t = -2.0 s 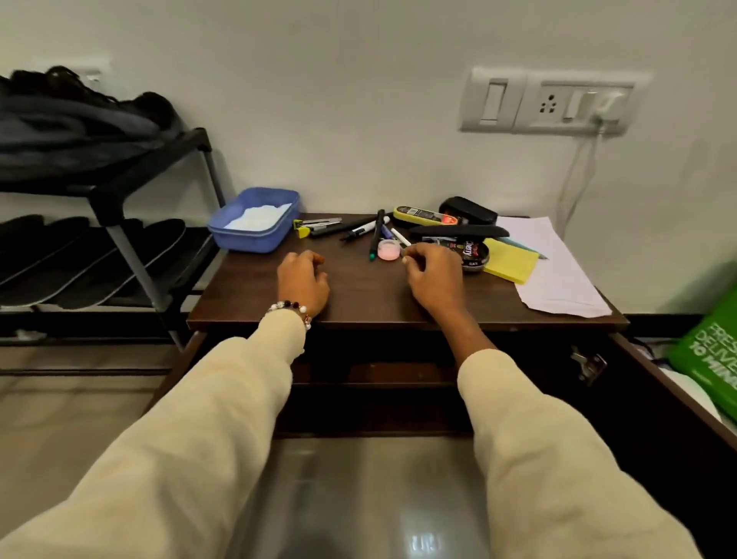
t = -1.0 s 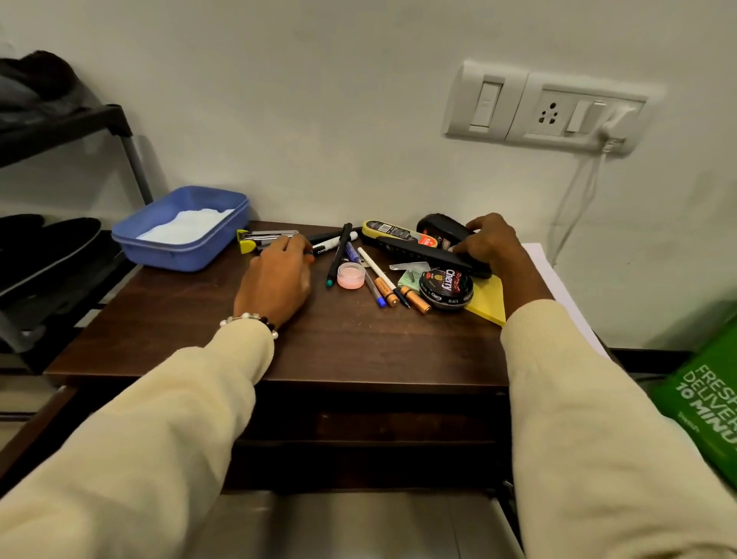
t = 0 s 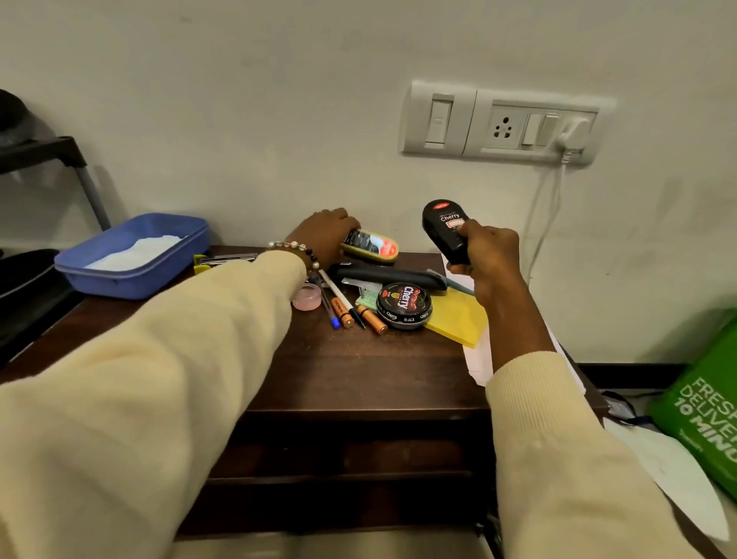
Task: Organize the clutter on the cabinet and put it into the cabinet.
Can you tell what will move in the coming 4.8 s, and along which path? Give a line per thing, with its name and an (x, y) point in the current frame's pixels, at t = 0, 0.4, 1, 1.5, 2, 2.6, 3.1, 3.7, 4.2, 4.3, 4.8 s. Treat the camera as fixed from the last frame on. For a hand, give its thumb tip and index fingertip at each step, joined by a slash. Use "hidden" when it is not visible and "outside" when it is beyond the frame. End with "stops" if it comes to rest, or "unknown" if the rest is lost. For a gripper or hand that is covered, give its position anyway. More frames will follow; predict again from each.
black Cherry shoe shine case: (447, 229) (416, 208) (220, 490) (228, 467) (199, 417) (190, 418) (179, 413) (162, 425) stops
yellow Kiwi shoe brush: (366, 244) (316, 180) (117, 494) (129, 487) (154, 416) (151, 422) (138, 414) (124, 421) (127, 433) stops
left hand: (344, 249)/(356, 223) (317, 210)/(293, 185) (162, 518)/(100, 511) (155, 502)/(114, 503) (166, 455)/(131, 431) (164, 449)/(141, 430) (130, 461)/(132, 430) (119, 508)/(124, 442) (254, 361)/(260, 400) (296, 336)/(298, 355) (430, 322)/(382, 292)
right hand: (459, 228)/(460, 229) (430, 212)/(433, 202) (240, 540)/(240, 456) (225, 475)/(255, 440) (191, 427)/(227, 417) (191, 425)/(220, 410) (175, 442)/(206, 439) (177, 481)/(201, 422) (356, 427)/(358, 434) (413, 377)/(412, 380) (436, 285)/(437, 261)

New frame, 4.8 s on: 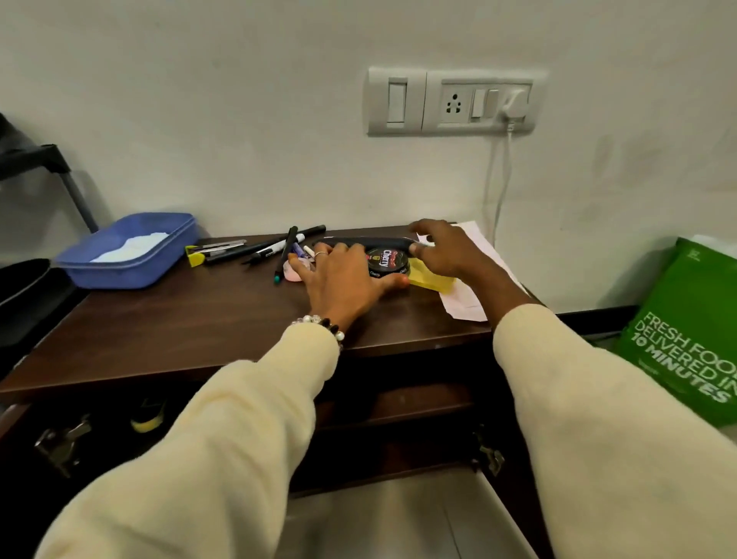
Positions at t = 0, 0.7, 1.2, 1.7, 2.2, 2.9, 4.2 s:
round Cherry shoe polish tin: (387, 260) (378, 258) (333, 259) (260, 321) (199, 448) hidden (224, 383)
black remote control: (371, 241) (361, 240) (372, 243) (330, 258) (297, 436) hidden (262, 406)
left hand: (409, 274)/(363, 257) (400, 266)/(359, 264) (356, 270)/(313, 240) (285, 345)/(242, 296) (226, 459)/(169, 432) (245, 399)/(225, 403) (227, 413)/(242, 391)
right hand: (410, 245)/(409, 226) (391, 244)/(393, 233) (414, 222)/(417, 239) (388, 268)/(391, 280) (340, 416)/(350, 420) (290, 397)/(309, 388) (275, 408)/(274, 402)

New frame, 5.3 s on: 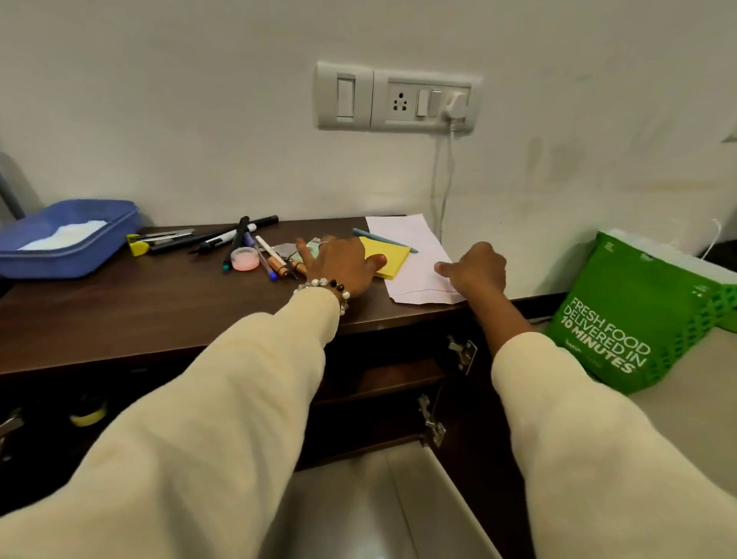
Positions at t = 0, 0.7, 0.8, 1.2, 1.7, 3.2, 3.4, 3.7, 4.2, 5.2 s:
yellow sticky note pad: (386, 256) (394, 253) (393, 253) (380, 247) (331, 249) (210, 423) (230, 394) (270, 363) (278, 363) (269, 362)
folded white paper: (419, 260) (416, 259) (416, 254) (414, 237) (418, 247) (367, 385) (361, 367) (355, 355) (352, 353) (351, 346)
left hand: (379, 255)/(354, 254) (408, 265)/(359, 235) (407, 265)/(358, 236) (379, 244)/(347, 228) (317, 243)/(299, 246) (199, 439)/(198, 418) (221, 406)/(224, 384) (253, 370)/(257, 360) (263, 367)/(262, 357) (245, 392)/(257, 372)
right hand: (432, 262)/(461, 261) (416, 261)/(453, 253) (418, 260)/(450, 247) (437, 239)/(452, 225) (451, 243)/(461, 232) (405, 387)/(392, 386) (388, 367)/(380, 358) (381, 354)/(383, 344) (360, 351)/(369, 338) (292, 371)/(298, 346)

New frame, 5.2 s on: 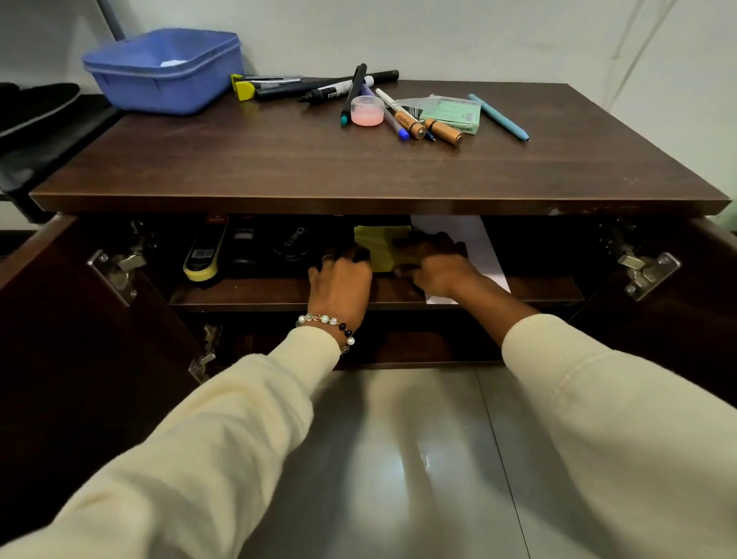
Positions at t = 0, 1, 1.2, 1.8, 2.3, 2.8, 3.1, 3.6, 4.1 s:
folded white paper: (464, 251) (449, 258) (474, 265) stops
light blue pen: (499, 118) (499, 118) (499, 118) (496, 113) (521, 74) (525, 55) (551, 33) (701, 73) (579, 298)
green stamp pad case: (451, 113) (451, 113) (451, 113) (451, 113) (466, 103) (457, 107) (468, 101) (564, 104) (489, 291)
left hand: (347, 279)/(359, 261) (383, 274)/(389, 256) (418, 228)/(415, 225) (441, 107)/(410, 90) (502, 101)/(438, 102) (498, 109)/(417, 106) (494, 109)/(422, 91) (602, 138)/(501, 107) (529, 302)/(445, 296)
right hand: (396, 266)/(403, 241) (432, 271)/(447, 277) (433, 275)/(449, 290) (496, 122)/(523, 134) (546, 95)/(547, 104) (544, 92)/(541, 96) (560, 83)/(555, 87) (664, 124)/(654, 134) (617, 321)/(611, 334)

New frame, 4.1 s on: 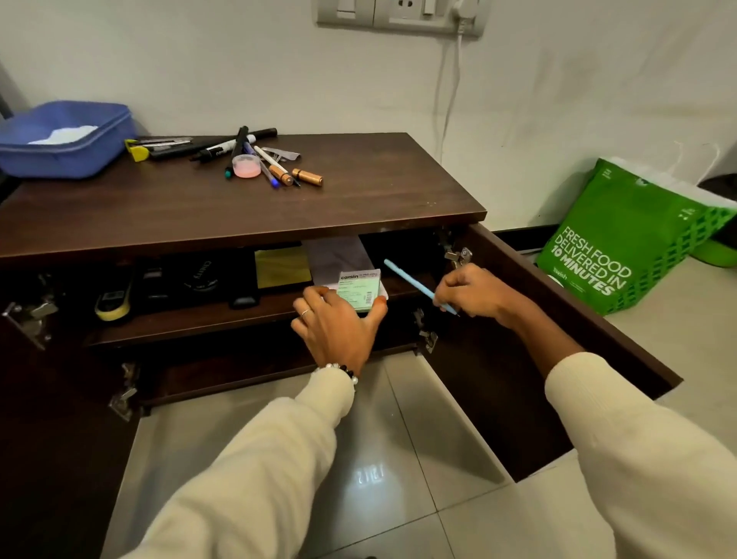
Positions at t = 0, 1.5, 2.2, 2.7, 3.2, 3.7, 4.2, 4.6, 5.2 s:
light blue pen: (417, 285) (408, 270) hidden hidden hidden hidden (400, 267) stops
green stamp pad case: (358, 289) (381, 259) stops
copper battery: (307, 176) (307, 176) (307, 176) (306, 174) (325, 154) (192, 294) (197, 374) (193, 367) (190, 367)
copper battery: (281, 174) (281, 174) (281, 174) (283, 168) (285, 161) (194, 335) hidden hidden hidden
left hand: (382, 293)/(329, 298) (362, 266)/(353, 270) (253, 175)/(240, 165) (297, 177)/(277, 165) (301, 172)/(274, 142) (205, 352)/(186, 315) (171, 398)/(164, 377) (162, 374)/(166, 365) (167, 374)/(167, 371)
right hand: (438, 296)/(437, 306) (420, 280)/(419, 278) (332, 173)/(339, 165) (311, 174)/(315, 175) (334, 165)/(331, 162) (202, 301)/(173, 275) (200, 382)/(197, 371) (189, 383)/(199, 371) (186, 383)/(194, 368)

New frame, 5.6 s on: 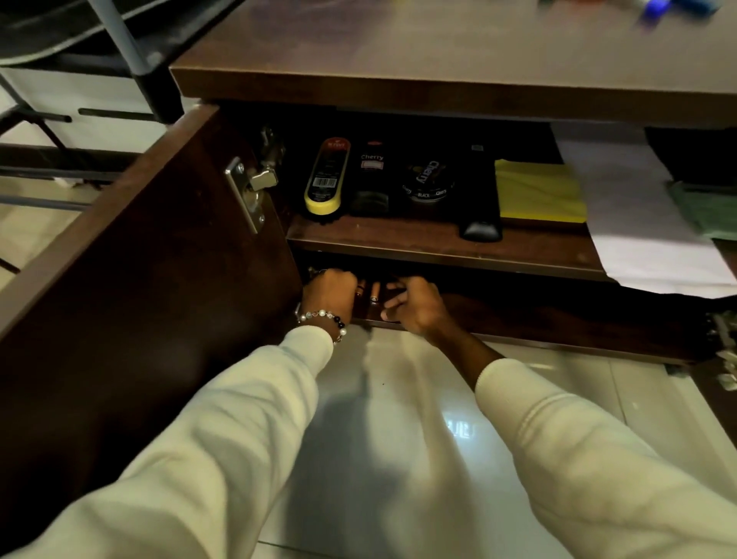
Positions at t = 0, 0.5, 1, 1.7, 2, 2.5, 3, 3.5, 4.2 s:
copper battery: (360, 288) hidden hidden hidden hidden hidden hidden (365, 306) hidden
white pen with dark cap: outside outside outside outside outside outside outside (459, 378) (432, 290)
blue-capped ballpoint pen: outside outside outside outside outside outside outside (442, 329) hidden
left hand: (340, 291)/(345, 284) (354, 298)/(358, 288) (481, 262)/(455, 261) outside/(579, 10) outside/(616, 1) outside outside/(681, 28) (430, 391)/(423, 397) (396, 292)/(385, 301)
right hand: (385, 314)/(389, 292) (386, 311)/(384, 289) (483, 230)/(480, 244) outside outside outside outside (482, 428)/(482, 438) (428, 311)/(436, 313)

